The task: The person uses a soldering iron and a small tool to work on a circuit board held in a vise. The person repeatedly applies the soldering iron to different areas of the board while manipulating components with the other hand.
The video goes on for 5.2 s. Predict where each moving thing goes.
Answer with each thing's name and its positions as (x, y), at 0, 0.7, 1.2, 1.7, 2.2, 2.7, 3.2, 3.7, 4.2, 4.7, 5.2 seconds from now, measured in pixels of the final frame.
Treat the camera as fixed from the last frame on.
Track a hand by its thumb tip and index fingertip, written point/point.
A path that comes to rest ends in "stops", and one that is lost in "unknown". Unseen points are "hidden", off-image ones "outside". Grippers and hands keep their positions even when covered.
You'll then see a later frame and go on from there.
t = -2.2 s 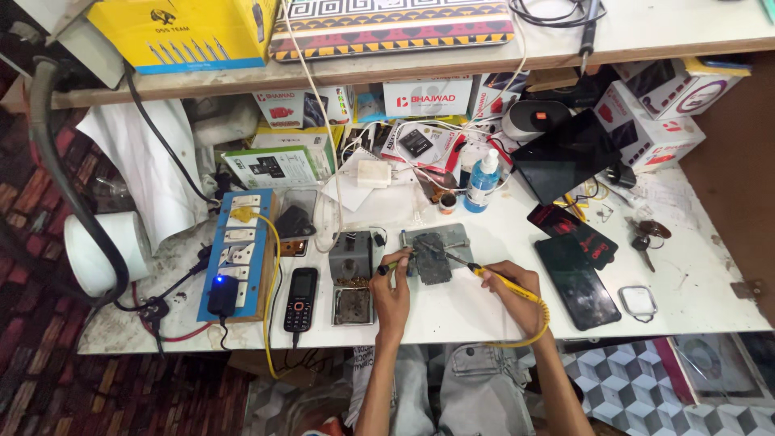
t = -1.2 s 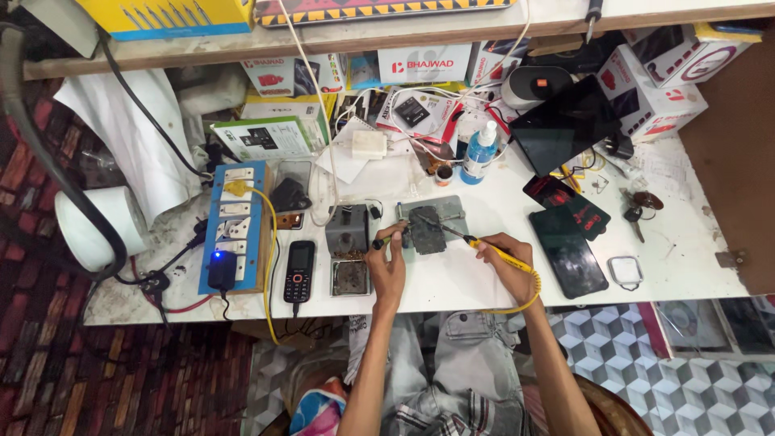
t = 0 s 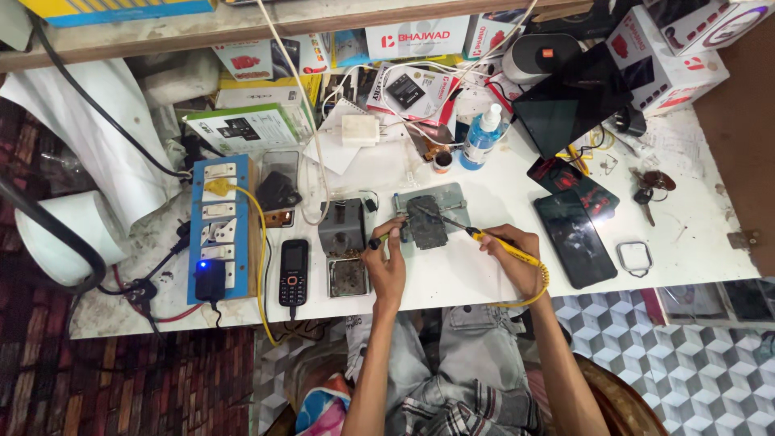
small green-handled tool: (383, 239) (387, 239) (384, 238) (382, 236) (383, 237) (382, 237) (383, 236) (385, 234) (383, 236) (385, 335) (336, 330)
left hand: (396, 230)/(400, 224) (400, 232)/(404, 228) (398, 232)/(403, 227) (397, 228)/(402, 224) (397, 229)/(403, 227) (398, 230)/(403, 228) (398, 229)/(404, 225) (400, 228)/(407, 224) (398, 229)/(404, 225) (394, 331)/(396, 346) (336, 329)/(342, 329)

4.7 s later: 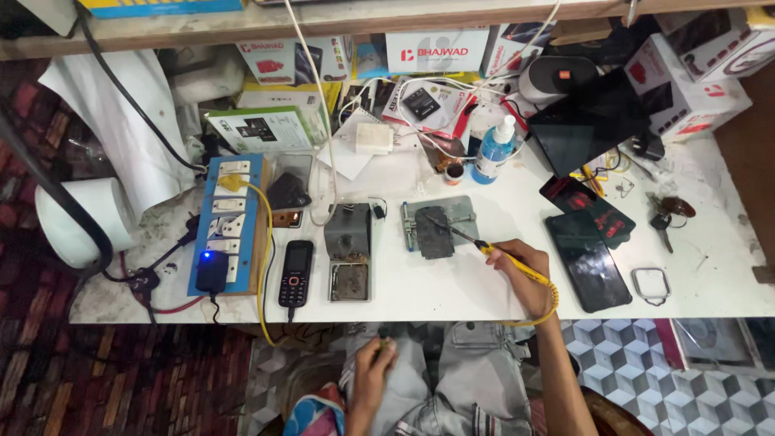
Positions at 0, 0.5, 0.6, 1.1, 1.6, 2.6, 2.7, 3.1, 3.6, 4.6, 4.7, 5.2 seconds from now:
small green-handled tool: (384, 344) (335, 337) (331, 336) hidden hidden hidden hidden hidden (356, 360) (394, 212) (395, 217) (393, 240)
left hand: (393, 340)/(394, 356) (335, 336)/(341, 336) (332, 334)/(338, 334) (328, 268)/(335, 270) (331, 295)/(337, 301) (440, 297)/(437, 270) (433, 290)/(430, 267) (364, 279)/(361, 266) (354, 379)/(360, 356) (416, 211)/(419, 216) (415, 218)/(420, 224) (412, 236)/(419, 236)

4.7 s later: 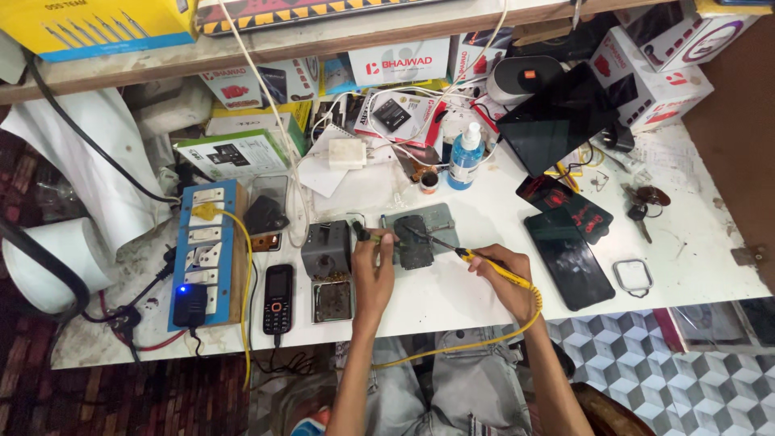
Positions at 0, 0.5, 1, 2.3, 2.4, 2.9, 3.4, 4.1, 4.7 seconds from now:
yellow soldering iron: (478, 262) (478, 260) (476, 261) (471, 225) (469, 225) (477, 229) (467, 274) stops
small green-handled tool: (371, 236) (371, 259) (379, 266) stops
left hand: (391, 236)/(397, 241) (390, 254)/(397, 252) (394, 259)/(399, 253) stops
right hand: (474, 260)/(472, 256) (475, 260)/(472, 256) (474, 261)/(471, 257) (468, 224)/(473, 218) (464, 223)/(469, 217) (475, 226)/(482, 219) (464, 272)/(466, 265) stops

